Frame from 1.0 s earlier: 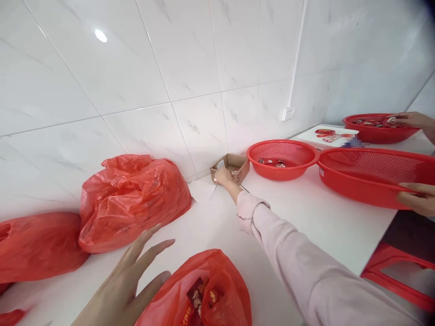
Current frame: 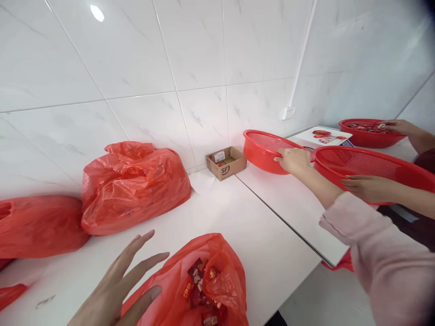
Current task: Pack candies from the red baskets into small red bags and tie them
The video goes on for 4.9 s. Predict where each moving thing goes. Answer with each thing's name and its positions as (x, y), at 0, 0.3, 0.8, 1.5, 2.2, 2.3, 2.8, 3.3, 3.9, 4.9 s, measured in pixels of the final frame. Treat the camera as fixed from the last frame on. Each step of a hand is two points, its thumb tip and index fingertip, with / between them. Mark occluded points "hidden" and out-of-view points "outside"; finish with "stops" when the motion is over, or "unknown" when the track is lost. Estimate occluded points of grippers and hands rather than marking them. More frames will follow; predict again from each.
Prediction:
red plastic basket with candies: (272, 151) (265, 196) (248, 206) stops
small red plastic bag: (194, 285) (194, 285) (194, 285) (194, 285) (203, 292) (190, 307) (173, 317) outside outside outside
crumpled white tissue: hidden hidden (271, 254) (226, 229) (199, 214) stops
right hand: (277, 158)/(280, 157) (296, 219)/(289, 217) (267, 270)/(255, 264) (171, 217)/(183, 217) (244, 267)/(251, 270) (236, 243)/(240, 239) (148, 285)/(160, 278) outside/(162, 324) (174, 325)/(154, 313) (185, 323)/outside

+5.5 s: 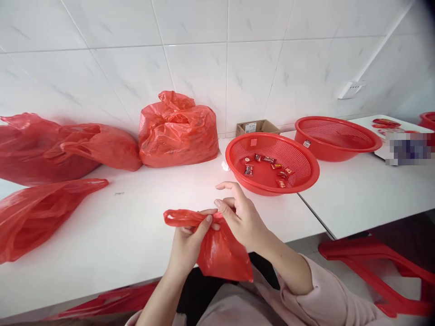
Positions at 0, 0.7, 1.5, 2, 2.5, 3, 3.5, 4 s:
small red plastic bag: (222, 251) (216, 243) (202, 249) (201, 249) (207, 240) (209, 243) (210, 242) (207, 237)
left hand: (212, 215)/(215, 210) (208, 223)/(207, 221) (201, 223)/(204, 218) (193, 228)/(197, 224) (201, 227)/(205, 216) (205, 230)/(208, 218) (203, 228)/(207, 217) (205, 225)/(210, 216)
right hand: (219, 202)/(217, 192) (220, 222)/(208, 211) (212, 222)/(206, 220) (213, 217)/(209, 221) (224, 209)/(218, 212) (216, 221)/(209, 211) (219, 217)/(212, 211) (212, 216)/(210, 215)

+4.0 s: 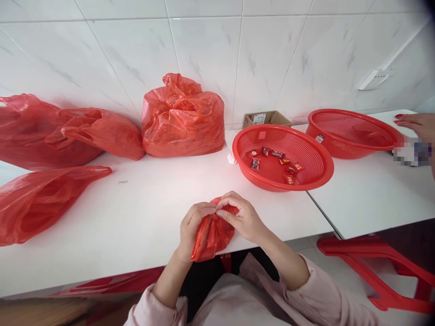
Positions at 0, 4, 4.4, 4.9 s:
large red plastic bag: (61, 134) (102, 161) (78, 165) (108, 163)
left hand: (210, 219)/(216, 210) (79, 186)/(71, 178) (80, 191)/(68, 174) (74, 191)/(83, 177)
right hand: (218, 210)/(216, 210) (215, 231)/(214, 235) (47, 128)/(40, 130) (59, 80)/(65, 92)

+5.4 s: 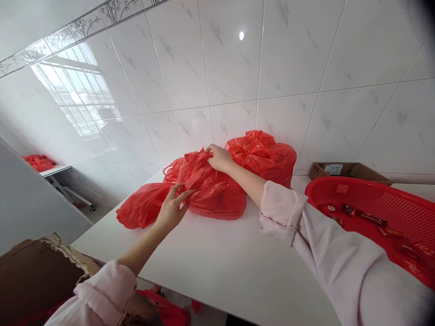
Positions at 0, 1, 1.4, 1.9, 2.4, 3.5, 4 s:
small red plastic bag: hidden (217, 148) (215, 132) (273, 199) (359, 324) (328, 325) (312, 292)
large red plastic bag: (207, 187) (213, 188) (210, 186) (213, 183) (215, 176) stops
left hand: (188, 201)/(195, 190) (210, 183)/(202, 159) (203, 183)/(194, 187) (215, 165)/(200, 149) outside/(282, 315) (293, 298)/(315, 314) (289, 298)/(286, 280)
right hand: (211, 162)/(205, 154) (226, 144)/(220, 140) (228, 128)/(226, 134) (296, 194)/(288, 192) outside/(421, 297) (335, 307)/(323, 310) (353, 315)/(336, 282)

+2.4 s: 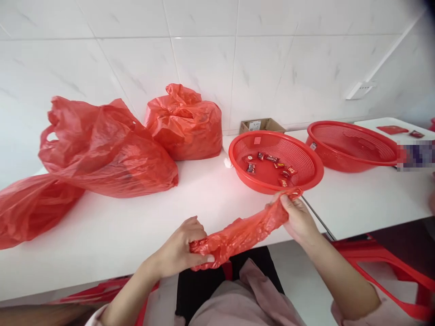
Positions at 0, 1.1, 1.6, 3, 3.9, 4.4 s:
small red plastic bag: (241, 235) (232, 242) (226, 225) (253, 253) (240, 223) (248, 230)
dark wrapped candy: (251, 168) (251, 168) (251, 168) hidden (242, 210) (250, 227)
left hand: (213, 257)/(193, 255) (210, 236)/(225, 239) (200, 240)/(202, 227) (211, 225)/(219, 215) (213, 211)/(210, 199) (218, 231)/(220, 207)
right hand: (281, 194)/(275, 202) (239, 228)/(232, 233) (247, 228)/(242, 212) unknown

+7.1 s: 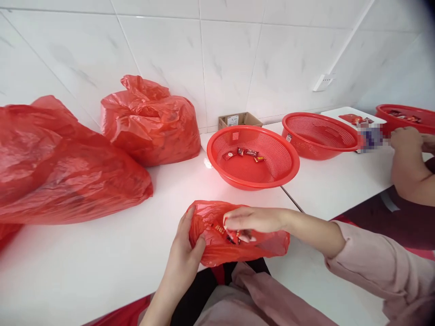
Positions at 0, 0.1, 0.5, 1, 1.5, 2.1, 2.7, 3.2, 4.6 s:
small red plastic bag: (235, 237) (232, 238) (231, 234) (233, 229) (233, 226) (235, 228) (218, 232) (221, 245) (216, 243)
red wrapped candy: (232, 235) (233, 228) (234, 215) (226, 220) (226, 220) (226, 220) hidden hidden hidden
dark pink candy with white label: (251, 153) (251, 153) (251, 153) (251, 153) (251, 153) (250, 153) (223, 192) (212, 211) (206, 225)
yellow and red wrapped candy: (260, 158) (260, 158) (260, 158) (260, 158) (260, 158) (260, 158) hidden hidden (215, 213)
left hand: (201, 234)/(194, 206) (199, 235)/(192, 208) (198, 237)/(190, 210) (197, 236)/(188, 208) (195, 231)/(188, 209) (198, 232)/(188, 208) (186, 228)/(169, 207) (179, 234)/(179, 216) (202, 234)/(207, 219)
right hand: (225, 223)/(235, 237) (219, 225)/(232, 227) (234, 220)/(223, 212) (244, 166)/(235, 166) unknown

